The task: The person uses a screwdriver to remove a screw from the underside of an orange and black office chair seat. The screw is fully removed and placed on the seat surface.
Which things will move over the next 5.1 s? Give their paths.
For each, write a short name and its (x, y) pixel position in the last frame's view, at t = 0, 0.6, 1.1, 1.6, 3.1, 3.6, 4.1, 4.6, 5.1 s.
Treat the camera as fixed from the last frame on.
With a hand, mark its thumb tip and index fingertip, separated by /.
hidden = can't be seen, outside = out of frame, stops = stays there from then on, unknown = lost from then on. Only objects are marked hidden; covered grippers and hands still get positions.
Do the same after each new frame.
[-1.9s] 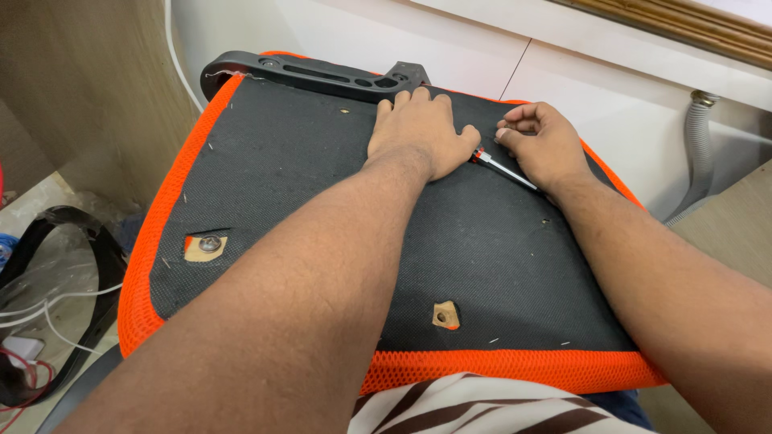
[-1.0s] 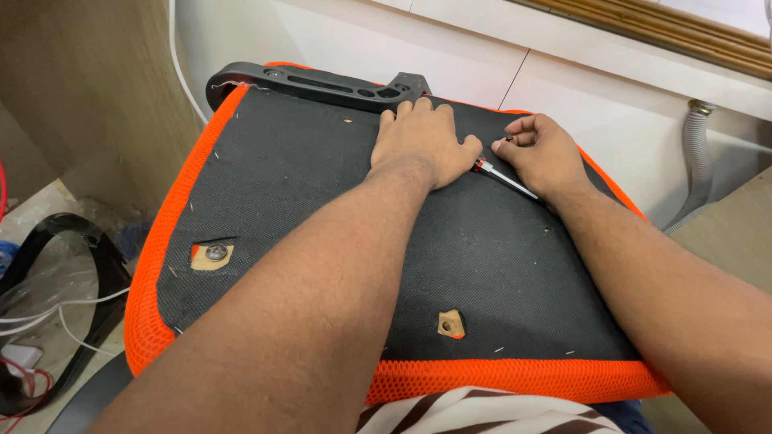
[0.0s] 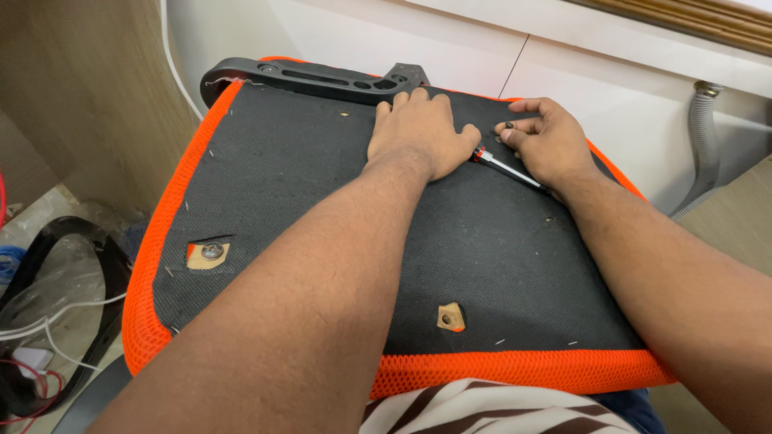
right hand: (503, 132)/(511, 109) (503, 137)/(522, 117) (507, 131)/(518, 105) (505, 138)/(523, 115) (502, 139)/(519, 123) (503, 132)/(511, 116) stops

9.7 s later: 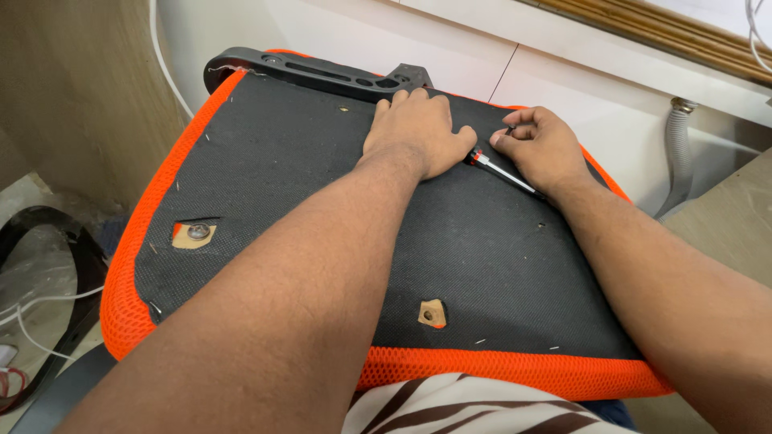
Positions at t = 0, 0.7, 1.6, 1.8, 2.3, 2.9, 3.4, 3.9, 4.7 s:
small dark metal screw: (508, 130) (509, 129) (515, 137) (516, 138) (519, 139) stops
left hand: (464, 135)/(441, 123) (465, 136)/(442, 127) (473, 141)/(450, 133) (475, 146)/(454, 136) (476, 146)/(460, 142) (470, 144)/(456, 143) stops
right hand: (495, 140)/(511, 125) (499, 143)/(523, 123) (511, 147)/(509, 148) (517, 147)/(512, 150) (506, 145)/(526, 139) (508, 151)/(519, 143) (508, 151)/(518, 139) (512, 151)/(517, 141) (513, 148)/(517, 133)

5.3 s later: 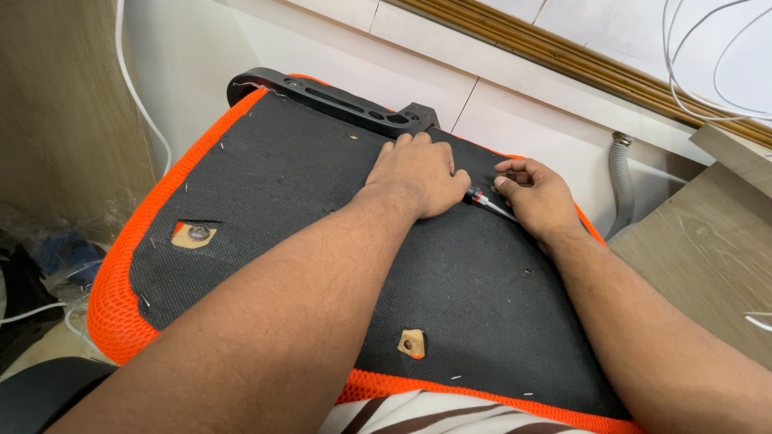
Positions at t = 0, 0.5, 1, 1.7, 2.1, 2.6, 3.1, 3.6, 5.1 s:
small dark metal screw: (509, 175) (510, 174) (511, 175) (510, 174) (512, 177) (509, 172) (512, 157) (480, 169) (476, 161)
left hand: (458, 179)/(443, 175) (457, 179)/(445, 174) (456, 178)/(443, 174) (456, 179)/(443, 175) (456, 179)/(443, 176) (456, 179)/(443, 176) (469, 185)/(453, 166) (474, 176)/(463, 180) (476, 158)/(472, 165)
right hand: (499, 184)/(499, 174) (495, 182)/(495, 170) (499, 180)/(502, 165) (495, 185)/(499, 174) (497, 185)/(500, 170) (496, 178)/(504, 171) (497, 162)/(506, 154) (487, 161)/(496, 161) (484, 167)/(471, 175)

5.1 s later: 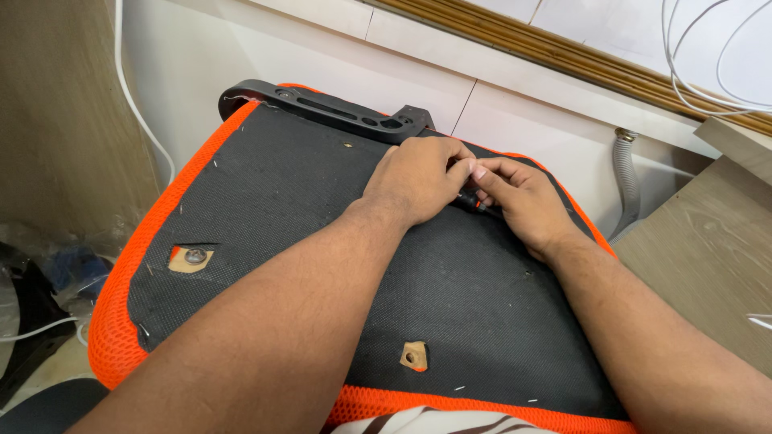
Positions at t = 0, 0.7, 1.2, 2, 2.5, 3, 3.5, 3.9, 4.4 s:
small dark metal screw: (472, 164) (467, 163) (463, 144) hidden hidden (486, 177) (485, 182) (501, 168) (495, 171)
left hand: (470, 162)/(467, 168) (465, 169)/(465, 166) (464, 150)/(452, 156) (466, 154)/(457, 169) (461, 193)/(443, 176) (458, 207)/(440, 181) stops
right hand: (480, 169)/(468, 178) (480, 172)/(477, 161) (474, 177)/(472, 164) (462, 189)/(468, 157) (477, 165)/(475, 168) (490, 187)/(491, 180) (497, 189)/(480, 177) (493, 175)/(503, 165) (489, 180)/(506, 170)

